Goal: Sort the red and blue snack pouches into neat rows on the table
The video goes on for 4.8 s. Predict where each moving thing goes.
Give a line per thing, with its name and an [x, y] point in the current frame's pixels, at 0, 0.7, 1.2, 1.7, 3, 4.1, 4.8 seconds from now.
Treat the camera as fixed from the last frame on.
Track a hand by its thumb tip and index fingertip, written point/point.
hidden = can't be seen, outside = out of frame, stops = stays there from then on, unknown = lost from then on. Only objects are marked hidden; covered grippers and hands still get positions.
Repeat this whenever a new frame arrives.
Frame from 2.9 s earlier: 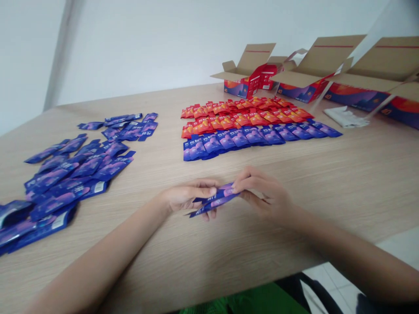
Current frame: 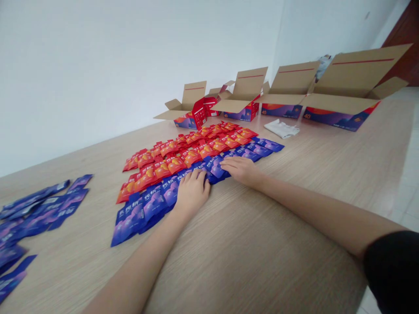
blue snack pouch: [10, 282] [10, 282] [10, 282] [25, 292] [63, 297] [178, 247] [230, 151]
blue snack pouch: [67, 208] [67, 208] [67, 208] [63, 215] [111, 313] [200, 243] [239, 148]
left hand: [207, 180]/[208, 174] [217, 175]/[216, 164] [144, 189]/[147, 178] outside outside [195, 295]/[194, 266] [225, 167]/[222, 155]
right hand: [228, 169]/[219, 171] [223, 177]/[217, 167] [217, 177]/[212, 173] [7, 233]/[32, 212] outside [167, 275]/[175, 235] [228, 145]/[229, 133]

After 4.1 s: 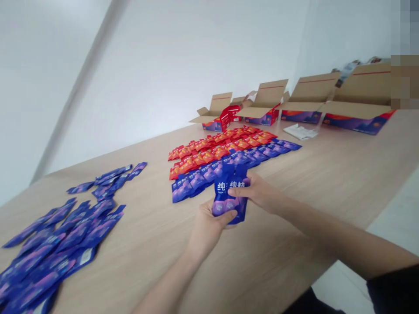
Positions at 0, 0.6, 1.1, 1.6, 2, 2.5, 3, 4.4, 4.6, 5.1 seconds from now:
blue snack pouch: [223, 197] [253, 147] [251, 152] [249, 156] [249, 157] [254, 157] hidden hidden hidden hidden
blue snack pouch: [238, 194] [261, 145] [260, 150] [257, 154] [257, 155] [260, 154] hidden hidden hidden hidden
pair of blue pouches: hidden hidden hidden hidden hidden hidden [58, 239] [157, 190] [196, 185] [289, 131]
left hand: [241, 210]/[236, 203] [249, 157]/[247, 149] [251, 161]/[249, 153] [251, 162]/[250, 155] [253, 162]/[251, 156] [225, 152]/[222, 146] [70, 229]/[62, 237] [168, 190]/[169, 186] [210, 196]/[206, 184] [270, 166]/[274, 162]
right hand: [228, 193]/[225, 183] [252, 141]/[253, 132] [250, 149]/[248, 138] [249, 152]/[244, 151] [252, 154]/[246, 152] [258, 150]/[251, 145] [138, 208]/[135, 215] [163, 195]/[151, 187] [200, 170]/[192, 155] [289, 124]/[287, 119]

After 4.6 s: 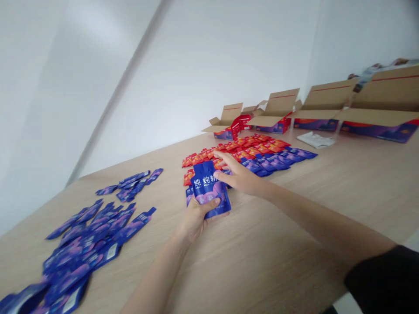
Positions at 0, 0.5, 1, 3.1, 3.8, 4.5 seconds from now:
pair of blue pouches: [209, 190] [302, 139] [289, 153] [286, 157] stops
blue snack pouch: [136, 226] [136, 226] [136, 226] [136, 226] [209, 203] [317, 136]
left hand: [224, 200]/[219, 189] [282, 173]/[287, 170] [281, 161]/[278, 159] [154, 199]/[150, 197] [207, 187]/[209, 193] [294, 166]/[295, 155]
right hand: [215, 175]/[207, 161] [301, 132]/[299, 127] [281, 148]/[278, 144] unknown

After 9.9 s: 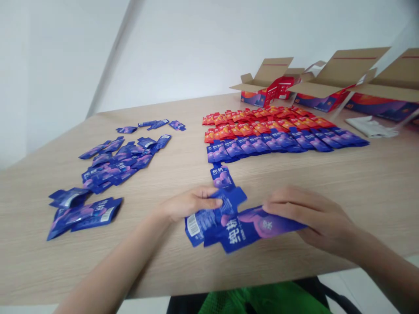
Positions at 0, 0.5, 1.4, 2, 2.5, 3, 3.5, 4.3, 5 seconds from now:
blue snack pouch: [261, 226] [237, 179] [239, 180] [233, 177] stops
blue snack pouch: [211, 218] [215, 200] [256, 168] [247, 176] [251, 177] stops
blue snack pouch: [177, 126] [177, 126] [177, 126] [177, 126] [177, 126] [173, 126] [177, 137] [243, 185] [265, 170]
left hand: [227, 205]/[229, 209] [221, 187]/[221, 194] [234, 187]/[238, 182] [236, 203]/[245, 189] [184, 200]/[195, 204] unknown
right hand: [287, 213]/[261, 212] [247, 185]/[236, 181] [265, 175]/[265, 176] [246, 192]/[243, 179] [222, 161]/[214, 162] [169, 127]/[171, 123] [174, 141]/[175, 138] [238, 193]/[229, 177] [284, 179]/[269, 177]

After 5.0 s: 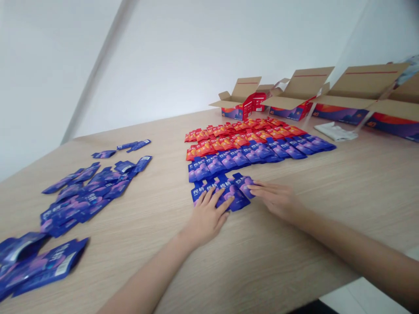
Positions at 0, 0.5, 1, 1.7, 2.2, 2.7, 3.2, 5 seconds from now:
blue snack pouch: [56, 263] [56, 263] [65, 264] [138, 227] [235, 196] [263, 178] [254, 182] [257, 180]
blue snack pouch: hidden hidden hidden [90, 268] [90, 268] [90, 268] [89, 270] [271, 171]
left hand: [228, 213]/[234, 198] [199, 207]/[205, 193] [51, 278]/[51, 261] [131, 239]/[141, 243] [224, 226]/[226, 211] unknown
right hand: [264, 194]/[249, 193] [263, 202]/[249, 193] [257, 203]/[252, 205] [234, 242]/[219, 232] [258, 210]/[253, 204] [275, 186]/[261, 182] [270, 197]/[253, 190] [290, 176]/[277, 172]

